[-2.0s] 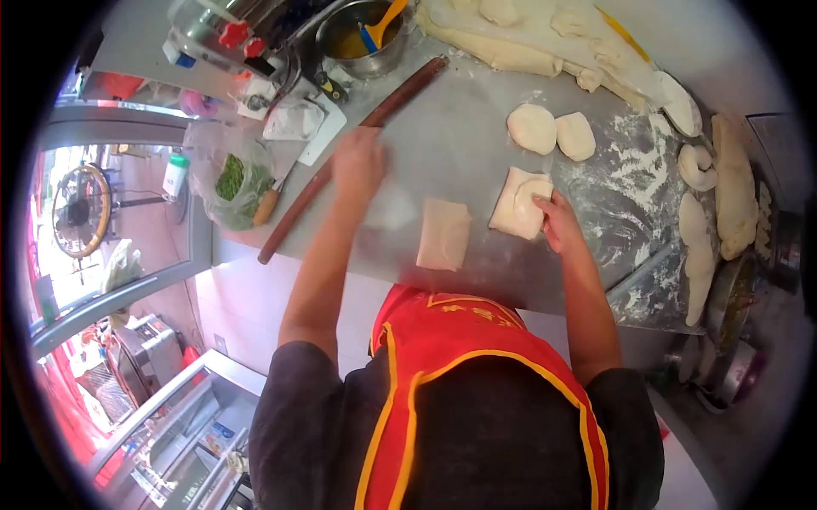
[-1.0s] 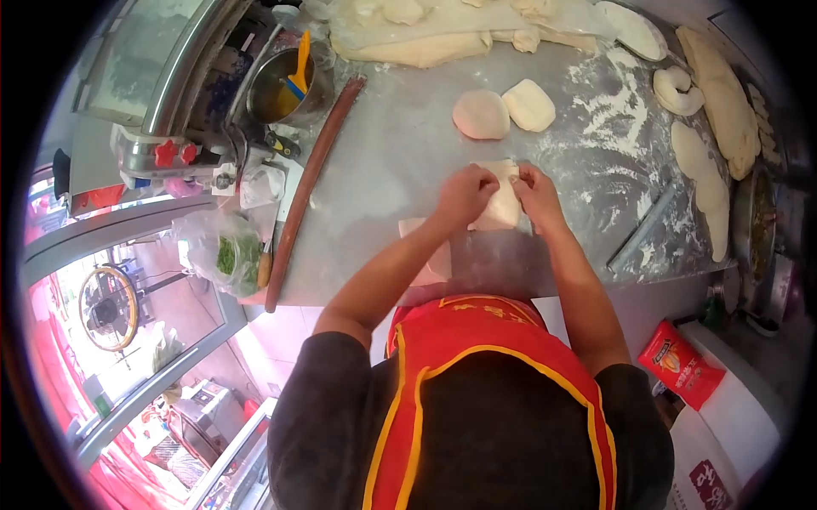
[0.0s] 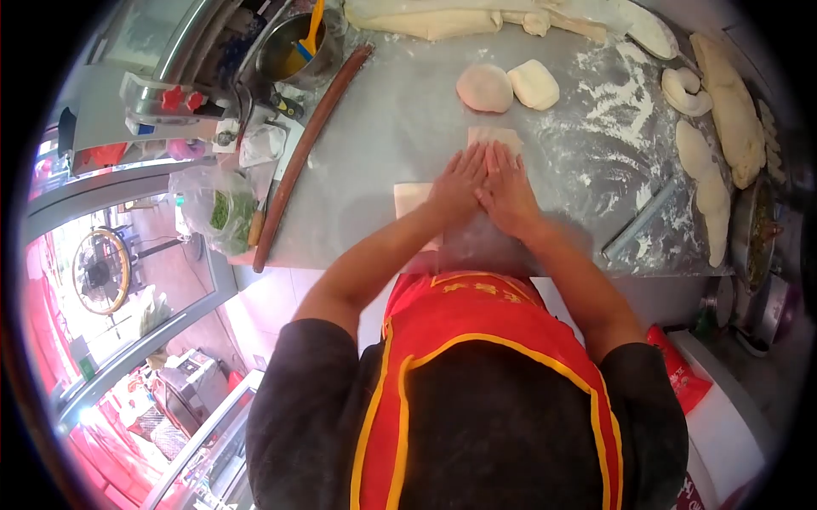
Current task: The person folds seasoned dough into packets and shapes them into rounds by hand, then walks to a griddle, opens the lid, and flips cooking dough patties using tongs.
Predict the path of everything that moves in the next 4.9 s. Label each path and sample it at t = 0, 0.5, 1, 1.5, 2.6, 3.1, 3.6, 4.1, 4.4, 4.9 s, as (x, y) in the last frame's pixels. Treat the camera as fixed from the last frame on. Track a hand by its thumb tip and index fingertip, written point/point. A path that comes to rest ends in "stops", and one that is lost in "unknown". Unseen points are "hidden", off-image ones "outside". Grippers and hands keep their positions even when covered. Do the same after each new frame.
folded dough piece: (493, 159) (491, 167) (495, 167) (486, 181) (529, 192) (527, 178) (537, 174) (524, 165) stops
left hand: (485, 187)/(491, 152) (478, 130)/(469, 126) (487, 188)/(492, 161) (434, 167)/(429, 153) (517, 195)/(522, 174) (516, 207)/(523, 181) (532, 183)/(533, 159) (536, 169)/(533, 134) (536, 169)/(533, 132) (535, 164)/(531, 128)
right hand: (480, 187)/(490, 149) (504, 136)/(508, 126) (496, 185)/(499, 163) (473, 167)/(466, 155) (545, 194)/(546, 178) (527, 209)/(533, 181) (561, 194)/(529, 189) (571, 171)/(540, 172) (567, 155)/(538, 164) (549, 129)/(540, 135)

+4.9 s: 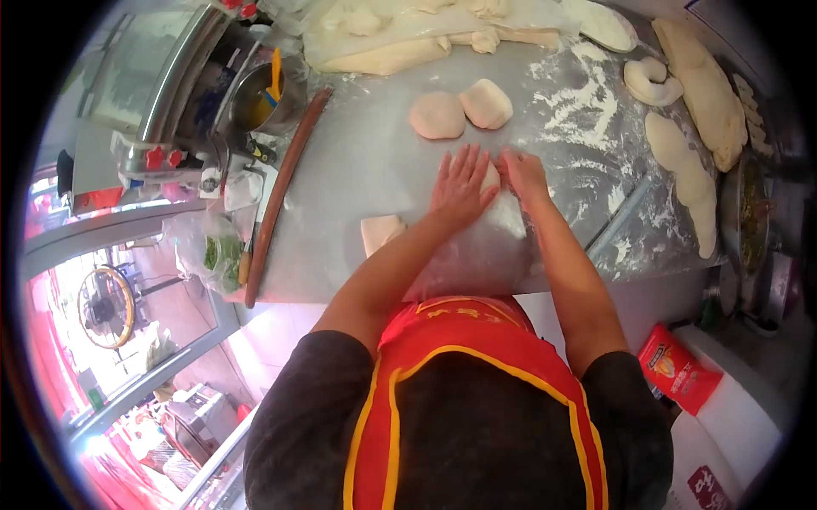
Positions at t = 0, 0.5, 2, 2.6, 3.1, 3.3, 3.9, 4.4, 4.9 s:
folded dough piece: (480, 181) (468, 206) (331, 124) stops
folded dough piece: (382, 237) (382, 237) (386, 247) (478, 196) (485, 194) (484, 188) (487, 199) (488, 191) (464, 204)
left hand: (491, 185)/(483, 149) (459, 203)/(448, 183) (391, 255)/(384, 254) (465, 209)/(452, 189) (492, 197)/(489, 159) (485, 202)/(484, 166) (486, 159)/(480, 155) (478, 210)/(487, 185) (452, 232)/(461, 231)
right hand: (503, 147)/(497, 153) (471, 190)/(480, 174) (525, 138)/(536, 125) (514, 188)/(520, 161) (480, 169)/(493, 143) (476, 184)/(491, 155) (499, 175)/(506, 164) (490, 211)/(499, 183) (459, 193)/(451, 182)

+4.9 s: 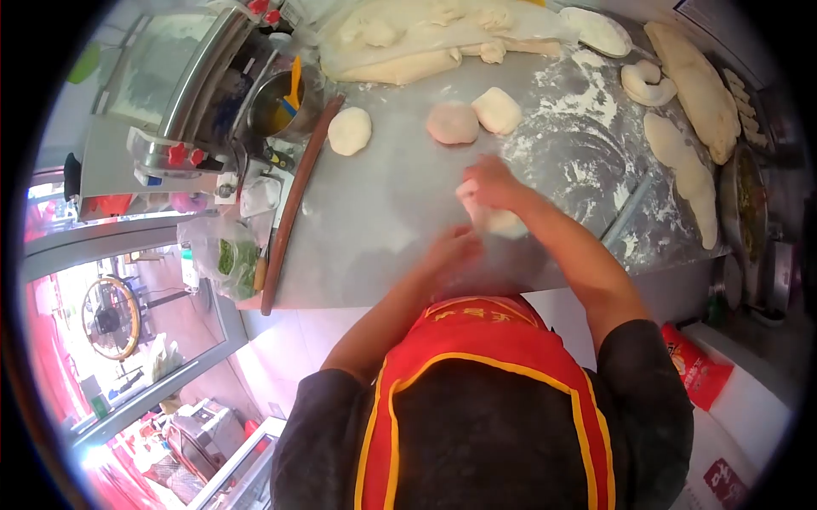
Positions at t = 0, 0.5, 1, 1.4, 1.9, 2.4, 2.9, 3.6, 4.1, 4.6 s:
folded dough piece: (480, 205) (508, 200) (510, 213) (508, 197) (516, 198) (494, 191) (492, 186) (485, 209) (482, 211) (401, 151)
left hand: (471, 231)/(478, 231) (474, 190)/(474, 185) (502, 212)/(504, 194) (498, 223)/(501, 202) (502, 205)/(506, 184) (500, 189)/(498, 162) (505, 187)/(498, 156) (463, 213)/(450, 193) (475, 209)/(464, 199) (376, 205)/(360, 192)
right hand: (475, 195)/(466, 185) (532, 209)/(537, 212) (523, 212)/(522, 198) (509, 227)/(512, 205) (544, 208)/(516, 210) (541, 190)/(509, 194) (539, 150)/(510, 165) (501, 205)/(510, 187) (481, 201)/(489, 177) (395, 169)/(385, 135)

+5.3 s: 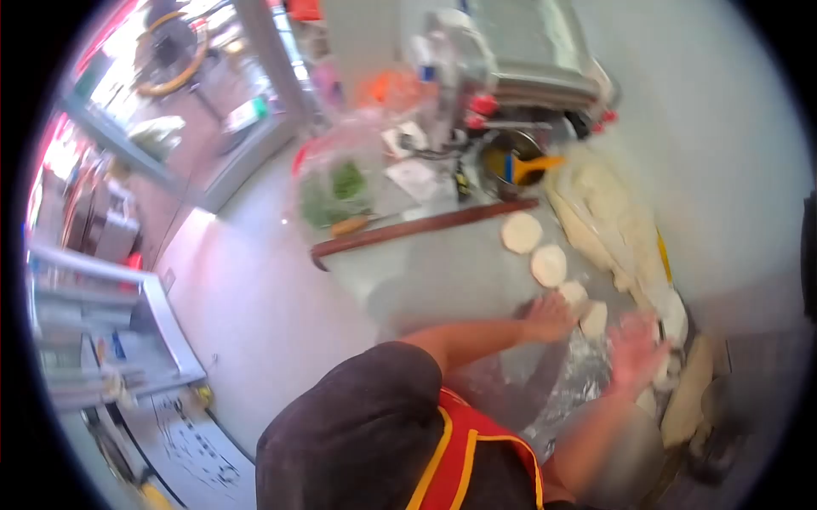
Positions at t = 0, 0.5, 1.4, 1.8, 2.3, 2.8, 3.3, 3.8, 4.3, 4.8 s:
metal tongs: hidden hidden hidden hidden hidden hidden (96, 183) (96, 183) (94, 187) (93, 157)
left hand: (565, 329)/(571, 310) (417, 329)/(429, 314) (152, 326)/(157, 323) (149, 351)/(157, 354) (113, 261)/(116, 265) (101, 225)/(104, 229) (92, 178)/(90, 180) stops
right hand: (671, 341)/(653, 312) (482, 338)/(496, 317) (194, 287)/(191, 275) (120, 248)/(119, 243) (101, 206)/(101, 201) (105, 169)/(106, 165) (105, 150)/(105, 148) (97, 158)/(97, 157) (99, 183)/(98, 181) (98, 158)/(98, 156)

